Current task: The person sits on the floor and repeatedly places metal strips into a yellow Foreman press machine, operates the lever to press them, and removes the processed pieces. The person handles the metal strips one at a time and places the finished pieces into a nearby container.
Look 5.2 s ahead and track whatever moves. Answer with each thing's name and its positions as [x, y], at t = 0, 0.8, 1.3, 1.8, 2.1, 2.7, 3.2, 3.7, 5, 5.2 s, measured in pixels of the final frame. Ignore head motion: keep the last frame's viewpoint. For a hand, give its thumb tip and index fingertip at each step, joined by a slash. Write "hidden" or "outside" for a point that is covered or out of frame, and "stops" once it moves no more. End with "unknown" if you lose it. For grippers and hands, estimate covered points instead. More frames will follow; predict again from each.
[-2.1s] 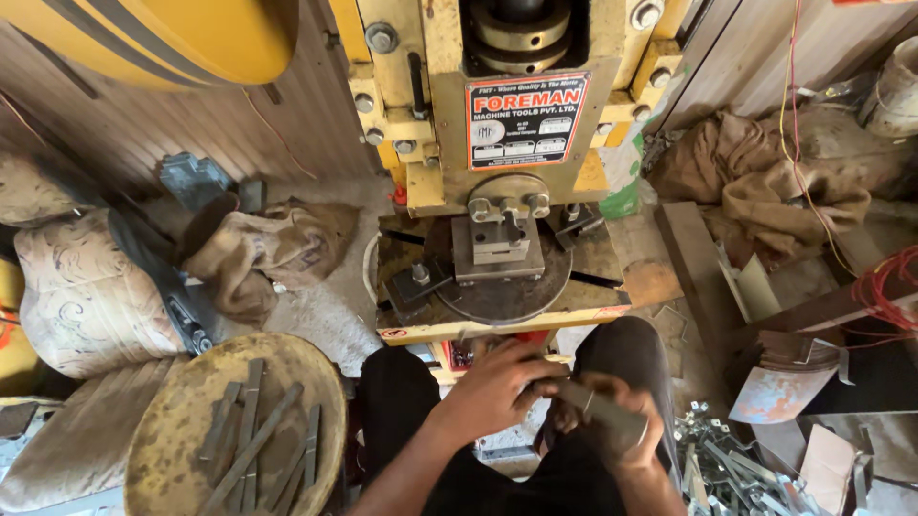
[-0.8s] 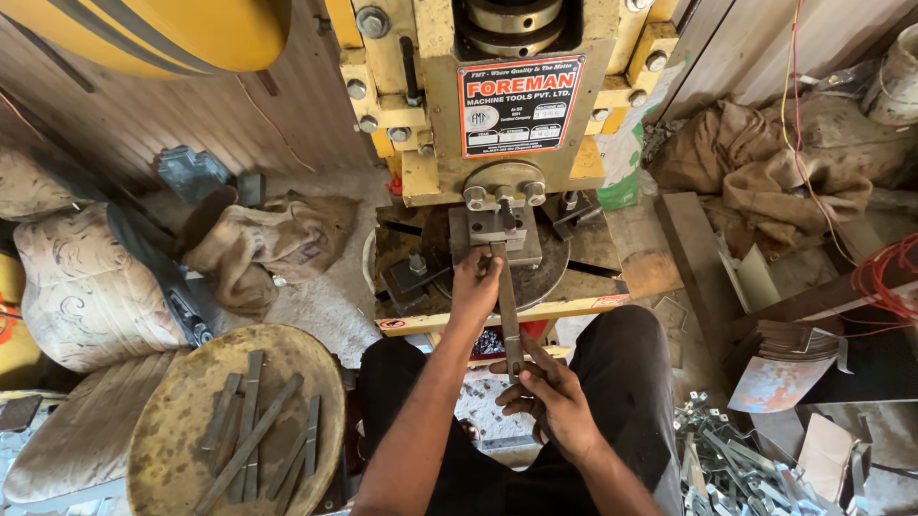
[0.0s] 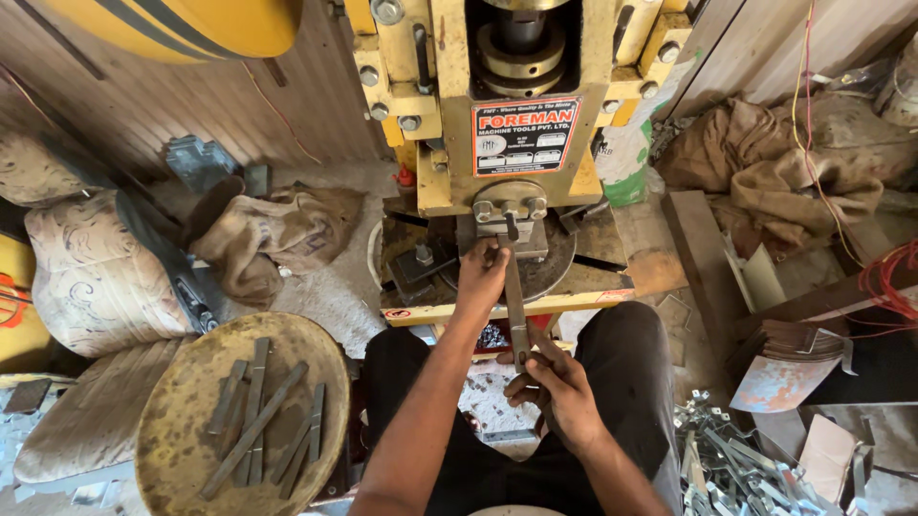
long metal strip: [515, 305] [319, 487] hidden hidden hidden hidden hidden hidden hidden hidden
long metal strip: [254, 430] [254, 430] [244, 429] [394, 373] [508, 300] [509, 312] [510, 309] [513, 309] [517, 311] [508, 306]
left hand: [507, 249]/[506, 251] [308, 470]/[308, 454] [260, 412]/[255, 392] [369, 330]/[366, 325] [504, 301]/[501, 297] [502, 261]/[498, 255] [502, 253]/[499, 247] [505, 252]/[500, 250] [511, 263]/[505, 269] [504, 256]/[499, 253]
right hand: [532, 360]/[524, 323] [492, 382]/[478, 372] [497, 378]/[483, 367] [494, 391]/[485, 370] [522, 369]/[523, 336] [521, 361]/[524, 318] [519, 351]/[519, 309] [523, 348]/[523, 307] [530, 367]/[531, 325] [521, 368]/[522, 324]

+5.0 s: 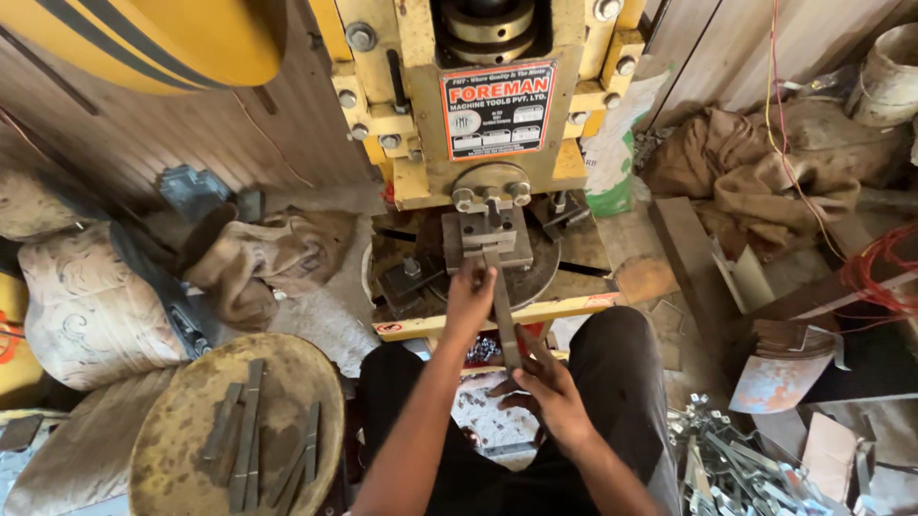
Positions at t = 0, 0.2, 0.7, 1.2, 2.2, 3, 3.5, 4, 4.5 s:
long metal strip: [247, 433] [247, 433] [247, 433] [247, 433] [254, 410] [304, 388] [503, 314] [495, 318] [493, 313]
left hand: [498, 272]/[493, 279] [490, 266]/[486, 263] [491, 264]/[486, 261] [493, 262]/[490, 261] [272, 411]/[254, 406] [305, 384]/[301, 377] [508, 317]/[505, 315] [493, 268]/[487, 258] [492, 263]/[490, 257]
right hand: [519, 372]/[519, 332] [510, 372]/[510, 330] [512, 372]/[510, 329] [516, 365]/[510, 327] [470, 410]/[464, 408] [493, 410]/[482, 404] [530, 379]/[527, 348] [511, 372]/[514, 332] [508, 367]/[509, 328]

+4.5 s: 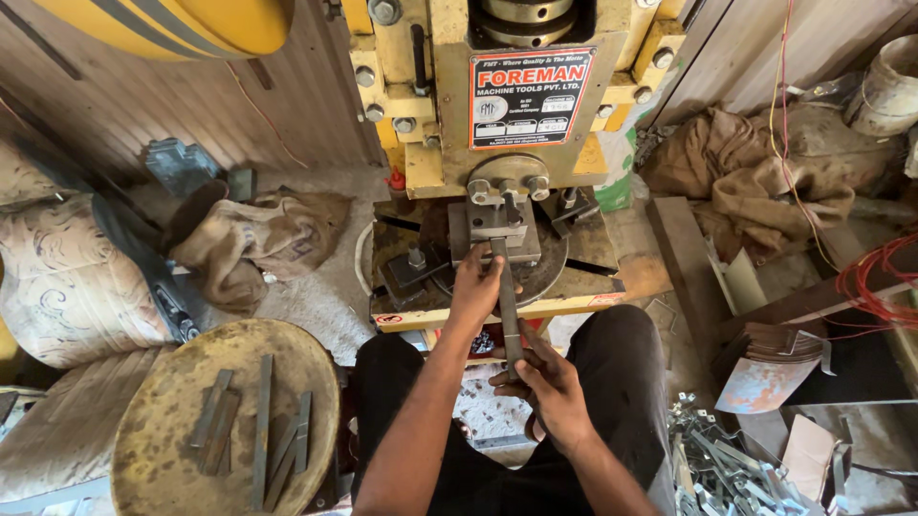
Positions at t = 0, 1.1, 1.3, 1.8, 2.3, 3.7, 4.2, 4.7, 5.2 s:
long metal strip: [508, 308] [519, 324] [516, 317] [508, 315] [512, 306] hidden hidden hidden hidden
long metal strip: [262, 430] [262, 430] [262, 430] [262, 430] [262, 430] [262, 430] [246, 419] [503, 320] [514, 308]
left hand: [504, 255]/[501, 249] [523, 318]/[519, 322] [515, 308]/[510, 311] [496, 266]/[491, 263] [501, 257]/[497, 247] [253, 435]/[246, 434] [263, 402]/[254, 399] [496, 318]/[496, 312] [504, 272]/[506, 273]
right hand: [520, 363]/[520, 323] [553, 359]/[538, 337] [540, 368]/[534, 337] [525, 378]/[519, 340] [529, 367]/[523, 331] [492, 389]/[478, 378] [523, 391]/[507, 382] [518, 377]/[517, 347] [528, 367]/[528, 329]

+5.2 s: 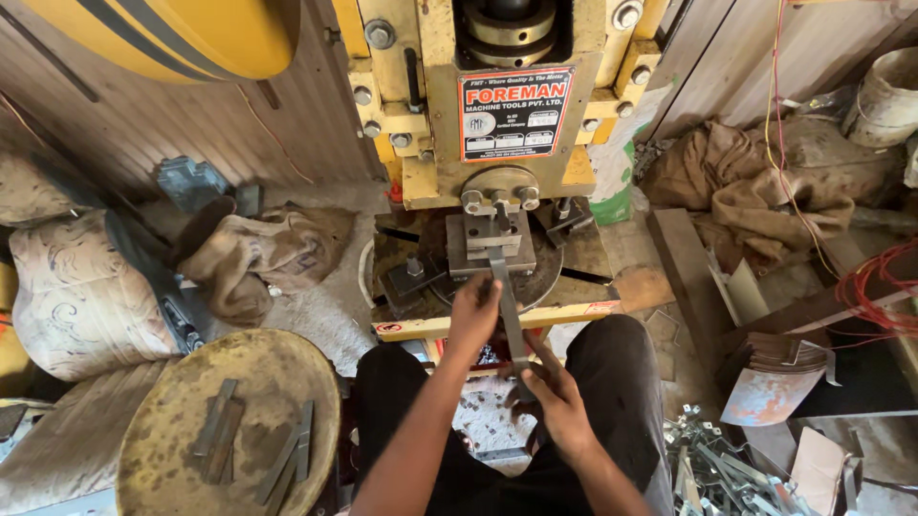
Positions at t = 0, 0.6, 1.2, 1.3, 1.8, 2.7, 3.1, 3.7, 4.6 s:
long metal strip: [509, 315] [503, 317] [504, 317] [504, 315] [567, 366] [510, 320] [503, 315] [502, 314] [327, 498]
left hand: [503, 282]/[505, 283] [496, 267]/[495, 260] [494, 262]/[495, 262] [495, 260]/[492, 260] [543, 367]/[540, 354] [504, 278]/[498, 281] [495, 266]/[494, 259] [494, 266]/[494, 261] [337, 479]/[332, 468]
right hand: [526, 374]/[526, 337] [516, 367]/[515, 325] [516, 362]/[511, 325] [516, 358]/[512, 322] [616, 361]/[568, 373] [525, 376]/[526, 337] [513, 371]/[515, 328] [514, 367]/[514, 326] [482, 412]/[469, 399]

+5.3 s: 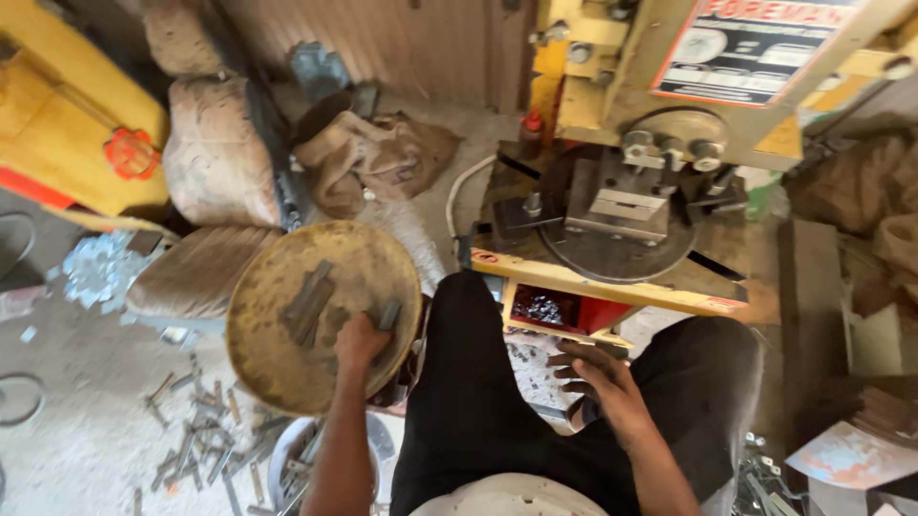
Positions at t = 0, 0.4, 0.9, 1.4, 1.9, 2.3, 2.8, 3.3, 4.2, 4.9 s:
short metal strip: [384, 325] [515, 299] [629, 255] [618, 245] [619, 241] [621, 241] [621, 242] [629, 294] [620, 239] [618, 249]
left hand: [387, 332]/[369, 326] [522, 299]/[515, 294] [625, 271]/[625, 263] [616, 234]/[616, 232] [617, 229]/[619, 226] [618, 229]/[620, 227] [619, 235]/[619, 234] [608, 272]/[621, 296] [617, 233]/[618, 223] [616, 239]/[618, 229]
right hand: [577, 363]/[561, 349] [572, 348]/[567, 324] [636, 295]/[631, 278] [626, 267]/[630, 253] [628, 259]/[629, 239] [631, 258]/[630, 239] [622, 261]/[621, 256] [637, 268]/[631, 267] [629, 253]/[633, 227] [629, 258]/[629, 236]

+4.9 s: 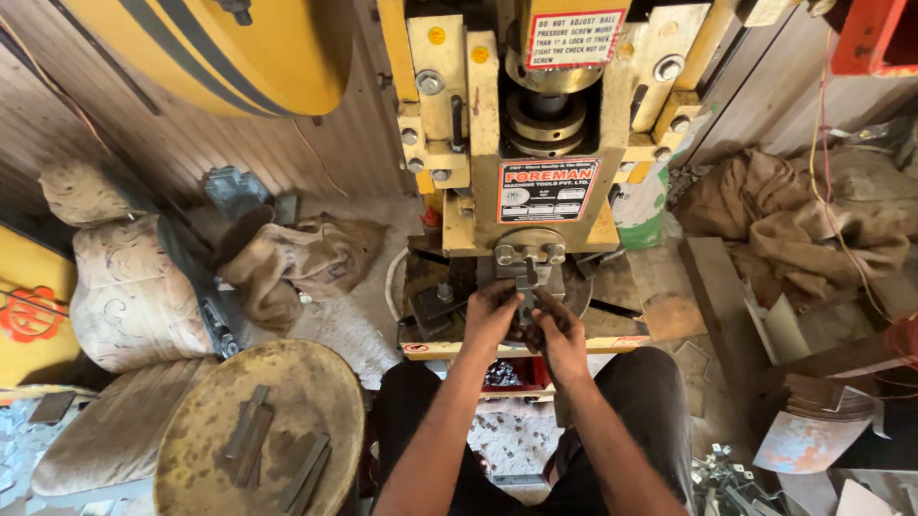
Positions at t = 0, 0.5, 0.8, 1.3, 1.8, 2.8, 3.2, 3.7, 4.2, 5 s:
short metal strip: [525, 305] [496, 320] [418, 402] [320, 427] stops
short metal strip: [303, 472] [303, 472] [303, 472] [290, 467] [302, 421] [538, 307] [532, 307] stops
left hand: [522, 296]/[523, 286] [488, 342]/[485, 336] [417, 420]/[417, 414] [305, 467]/[277, 467] [321, 416]/[314, 410] [542, 323]/[541, 313] [533, 322]/[534, 308] [520, 287]/[520, 285] [518, 284]/[519, 285] [522, 289]/[522, 292]
right hand: [536, 312]/[533, 291] [506, 355]/[504, 344] [444, 427]/[435, 415] [441, 432]/[431, 427] [479, 405]/[469, 400] [552, 337]/[554, 314] [542, 342]/[545, 319] [532, 312]/[532, 294] [531, 308]/[528, 294] [533, 311]/[531, 306]

